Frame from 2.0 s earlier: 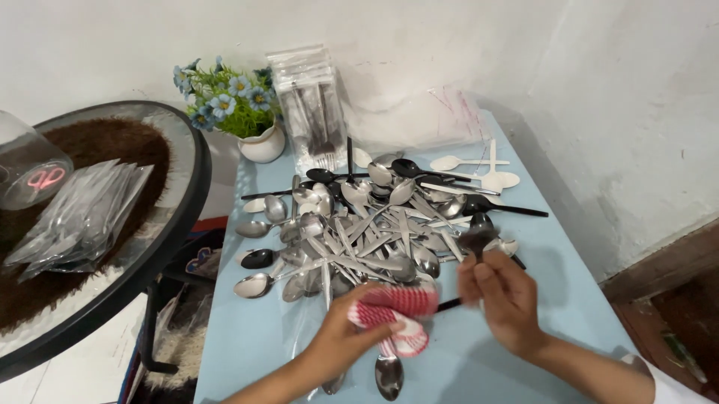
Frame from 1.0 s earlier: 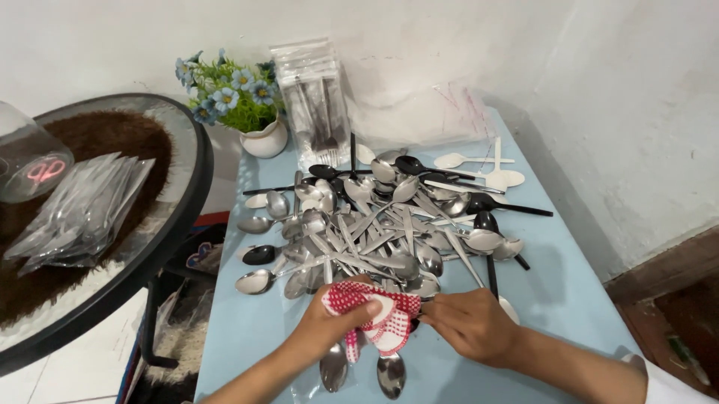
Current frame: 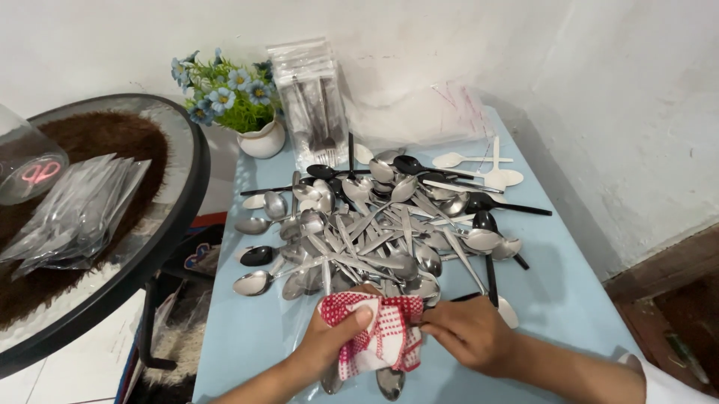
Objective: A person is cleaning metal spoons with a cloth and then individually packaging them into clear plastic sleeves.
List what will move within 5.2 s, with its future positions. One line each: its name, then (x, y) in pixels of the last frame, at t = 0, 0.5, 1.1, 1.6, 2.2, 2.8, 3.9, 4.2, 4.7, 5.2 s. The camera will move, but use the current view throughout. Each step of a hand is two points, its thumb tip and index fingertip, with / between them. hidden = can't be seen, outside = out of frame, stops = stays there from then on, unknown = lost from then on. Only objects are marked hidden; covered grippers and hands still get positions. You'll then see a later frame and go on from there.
red and white checked cloth: (373, 330) (379, 325) (367, 299) (380, 313) (394, 329) (386, 345) (376, 318) (376, 318) (396, 338) (410, 360)
metal spoon: (418, 322) (410, 322) (418, 300) (410, 317) (414, 326) (419, 345) (372, 313) (375, 313) (372, 320) (390, 339)
left hand: (373, 315)/(384, 300) (390, 338)/(392, 307) (380, 325)/(382, 281) (385, 314)/(384, 293) (383, 309)/(390, 303) (402, 360)/(404, 324) (390, 329)/(380, 301) (391, 327)/(388, 310) (414, 349)/(408, 329) (422, 368)/(425, 342)
right hand: (427, 328)/(417, 317) (426, 324)/(414, 322) (426, 313)/(416, 326) (418, 321)/(413, 326) (419, 329)/(421, 332) (420, 352)/(422, 360) (418, 342)/(418, 362) (411, 365)/(401, 366) (412, 358)/(417, 358) (407, 377)/(401, 314)

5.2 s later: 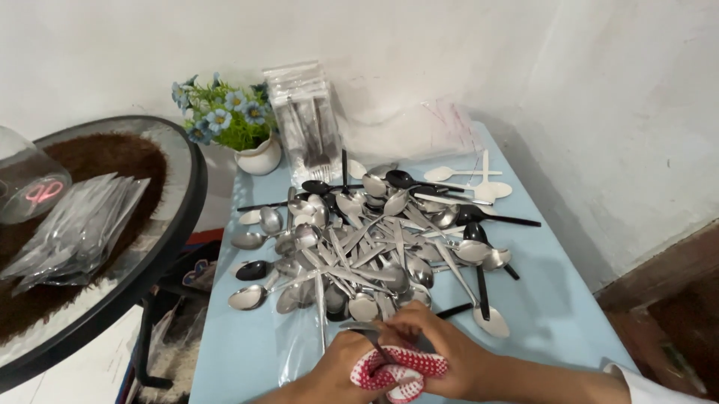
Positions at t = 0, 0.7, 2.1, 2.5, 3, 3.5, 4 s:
red and white checked cloth: (398, 370) (398, 382) (371, 322) (376, 321) (370, 324) (378, 318) (388, 331)
metal spoon: (379, 350) (400, 357) (409, 320) (393, 326) (407, 330) (408, 316) hidden
left hand: (409, 378)/(411, 352) (409, 388)/(409, 355) (385, 341)/(375, 279) (387, 345)/(386, 297) (386, 338)/(383, 300) (381, 321)/(372, 295) (374, 314)/(381, 311)
right hand: (396, 387)/(389, 325) (404, 366)/(378, 353) (423, 327)/(412, 337) (412, 334)/(396, 333) (410, 338)/(404, 346) (423, 320)/(406, 316) (431, 330)/(413, 325)

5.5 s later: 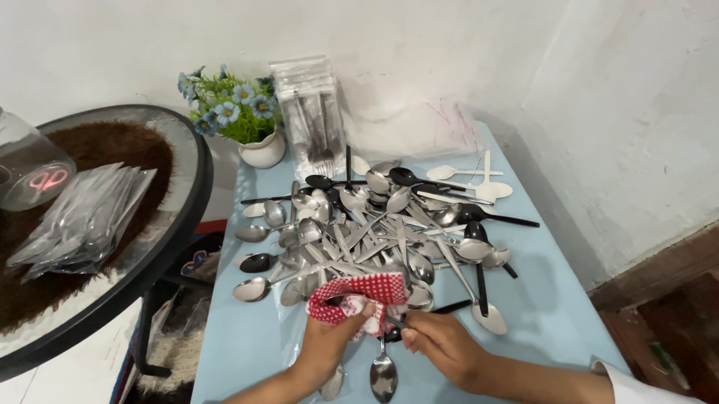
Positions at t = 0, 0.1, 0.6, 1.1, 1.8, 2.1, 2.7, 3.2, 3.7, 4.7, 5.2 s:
red and white checked cloth: (358, 299) (358, 299) (367, 303) (396, 331) (409, 345) (376, 298) (378, 338) (351, 294) (379, 327) (381, 327) (350, 298)
metal spoon: (386, 316) (386, 318) (365, 307) (367, 306) (456, 291) (452, 268) (419, 320) (441, 306) (429, 316) (406, 335) (391, 308)
left hand: (373, 308)/(374, 297) (374, 309)/(374, 297) (377, 313)/(377, 292) (406, 346)/(406, 326) (407, 357)/(406, 343) (376, 315)/(378, 292) (380, 339)/(386, 333) (354, 306)/(357, 279) (381, 333)/(384, 316) (394, 349)/(389, 312) (359, 310)/(357, 281)
right hand: (409, 331)/(410, 349) (408, 332)/(409, 351) (404, 357)/(385, 338) (402, 360)/(401, 296) (455, 299)/(427, 305) (462, 278)/(433, 271) (420, 333)/(402, 329) (449, 303)/(437, 301) (423, 320)/(438, 333) (415, 338)/(402, 332) (420, 320)/(408, 326)

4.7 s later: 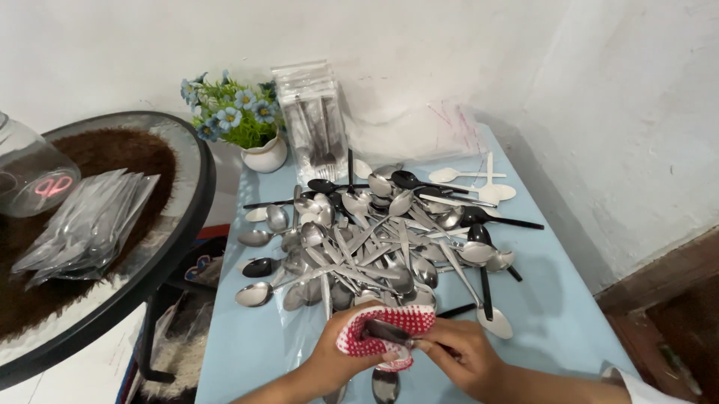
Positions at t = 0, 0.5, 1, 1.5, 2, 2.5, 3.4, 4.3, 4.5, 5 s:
red and white checked cloth: (385, 332) (354, 303) (380, 316) (391, 334) (395, 336) (397, 341) (404, 355) (387, 329) (384, 327) (386, 315)
metal spoon: (411, 341) (395, 313) (383, 318) (378, 330) (371, 325) (363, 327) (450, 332) hidden hidden hidden
left hand: (399, 355)/(394, 317) (364, 315)/(361, 285) (387, 335)/(384, 303) (395, 346)/(398, 311) (403, 347)/(410, 324) (404, 351)/(411, 329) (405, 352)/(413, 342) (397, 342)/(398, 315) (390, 337)/(393, 313) (372, 310)/(378, 299)
right hand: (420, 344)/(407, 338) (425, 326)/(412, 331) (415, 337)/(417, 354) (410, 349)/(423, 376) (410, 350)/(414, 370) (411, 353)/(407, 343) (439, 338)/(410, 340) (414, 338)/(409, 340) (412, 337)/(400, 339) (422, 324)/(408, 317)

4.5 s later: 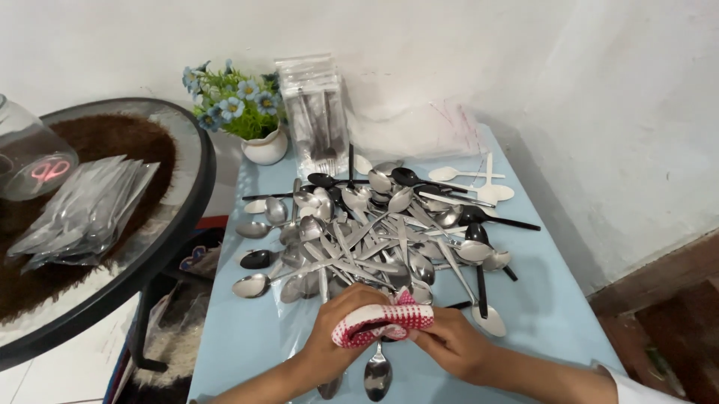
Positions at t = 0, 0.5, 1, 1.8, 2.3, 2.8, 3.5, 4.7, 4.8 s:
red and white checked cloth: (382, 321) (383, 309) (385, 316) (388, 323) (386, 317) (389, 294) (384, 323) stops
metal spoon: hidden hidden (411, 315) (399, 327) (404, 310) (409, 294) hidden hidden hidden
left hand: (389, 331)/(391, 308) (370, 304)/(377, 293) (380, 312)/(387, 291) (392, 331)/(397, 308) (382, 327)/(376, 303) (351, 337)/(373, 274) (391, 332)/(396, 310) (380, 325)/(386, 307) (387, 330)/(385, 309)
right hand: (408, 331)/(397, 333) (419, 319)/(404, 311) (418, 321)/(403, 316) (414, 337)/(417, 351) (427, 331)/(410, 330) (426, 310)/(427, 325) (416, 339)/(434, 353) (418, 338)/(413, 348) (417, 343)/(413, 357)

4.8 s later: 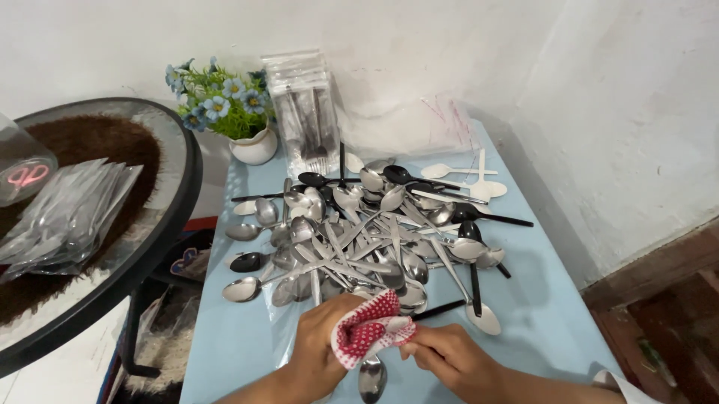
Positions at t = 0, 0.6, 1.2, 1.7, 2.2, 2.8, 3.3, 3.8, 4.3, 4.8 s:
red and white checked cloth: (370, 328) (333, 295) (376, 321) (394, 346) (417, 370) (417, 315) (446, 272) stops
metal spoon: hidden (392, 316) (352, 305) (356, 315) (417, 317) (439, 271) (459, 240) (445, 234) (439, 149) (420, 180)
clear plastic sleeve with a spoon inside: (295, 324) (295, 324) (295, 324) (295, 324) (295, 324) (295, 324) (308, 331) (361, 315) (400, 235) (404, 233)
left hand: (378, 335)/(377, 313) (344, 298)/(339, 278) (384, 334)/(385, 309) (401, 353)/(400, 330) (415, 373)/(417, 344) (372, 328)/(347, 286) (292, 289)/(283, 274) (351, 287)/(346, 289) (394, 245)/(379, 171) (372, 194)/(378, 187)
right hand: (410, 345)/(407, 359) (408, 323)/(403, 348) (401, 348)/(395, 360) (399, 360)/(402, 314) (421, 327)/(405, 338) (429, 300)/(427, 286) (447, 248)/(444, 238) (440, 252)/(425, 239) (418, 190)/(421, 175) (413, 208)/(411, 197)

